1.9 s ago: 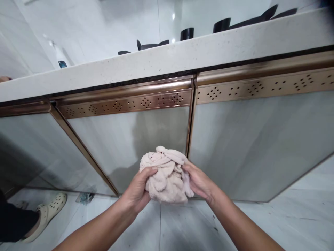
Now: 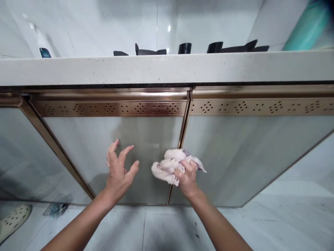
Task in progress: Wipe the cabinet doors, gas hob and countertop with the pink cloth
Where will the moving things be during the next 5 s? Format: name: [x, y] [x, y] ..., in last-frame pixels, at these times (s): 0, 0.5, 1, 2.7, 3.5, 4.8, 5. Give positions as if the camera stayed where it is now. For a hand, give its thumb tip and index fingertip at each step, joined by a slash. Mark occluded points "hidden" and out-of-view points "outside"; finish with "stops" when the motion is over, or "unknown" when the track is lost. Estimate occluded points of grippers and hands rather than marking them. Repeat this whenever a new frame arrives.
pink cloth: [175, 165] [200, 186] [189, 146] [207, 191] [156, 193] [164, 219] [172, 195]
left hand: [135, 161]/[133, 149] [143, 172]/[144, 162] [146, 175]/[148, 166] [149, 221]/[159, 187] [139, 191]/[159, 178] [142, 170]/[144, 182] [111, 141]/[138, 158]
right hand: [171, 165]/[173, 156] [207, 180]/[206, 164] [186, 158]/[191, 145] unknown

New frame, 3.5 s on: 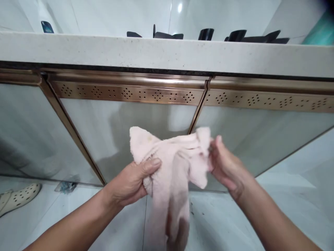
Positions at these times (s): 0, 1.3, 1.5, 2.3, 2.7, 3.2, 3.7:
pink cloth: [171, 171] [176, 192] [186, 172] [187, 194] [197, 170] [241, 149] [231, 110]
left hand: [165, 165]/[176, 158] [155, 153]/[156, 164] [132, 124]/[153, 141] [158, 186]/[158, 188] [187, 153]/[194, 156] [251, 157]/[246, 151] [168, 109]/[167, 86]
right hand: [217, 135]/[194, 139] [204, 161]/[195, 167] [228, 147]/[202, 155] [209, 195]/[202, 191] [225, 151]/[223, 147] [226, 149]/[233, 135] [209, 120]/[222, 108]

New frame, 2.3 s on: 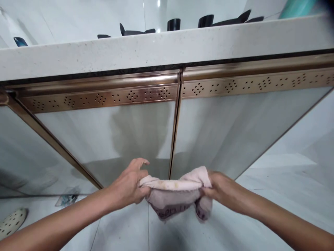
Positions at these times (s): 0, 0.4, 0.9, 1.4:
pink cloth: [177, 194] [183, 168] [221, 141] [211, 102]
left hand: [146, 190]/[147, 192] [167, 154]/[178, 155] [224, 150]/[224, 143] [148, 109]/[142, 86]
right hand: [200, 191]/[193, 188] [209, 144]/[209, 140] [209, 142]/[216, 127] [191, 114]/[203, 101]

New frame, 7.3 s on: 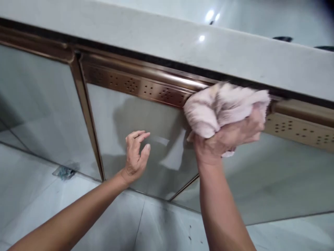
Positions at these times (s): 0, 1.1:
pink cloth: [224, 108] [159, 103]
left hand: [149, 146]/[150, 134] [88, 120]/[87, 111]
right hand: [211, 120]/[235, 106] [143, 110]/[154, 90]

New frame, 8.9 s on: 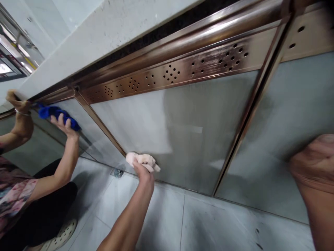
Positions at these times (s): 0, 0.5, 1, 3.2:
pink cloth: [143, 162] [199, 189] [165, 119] [216, 202]
left hand: [137, 155]/[144, 154] [201, 198]/[203, 191] [179, 134]/[165, 116] [226, 188]/[214, 180]

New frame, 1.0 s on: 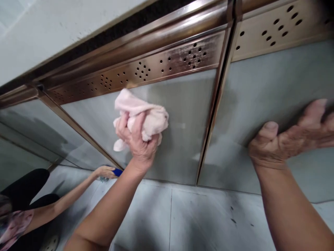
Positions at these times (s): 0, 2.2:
pink cloth: [142, 119] [195, 192]
left hand: [157, 132]/[142, 116] [202, 178]/[193, 172]
right hand: [271, 126]/[322, 99] [265, 137]/[259, 130]

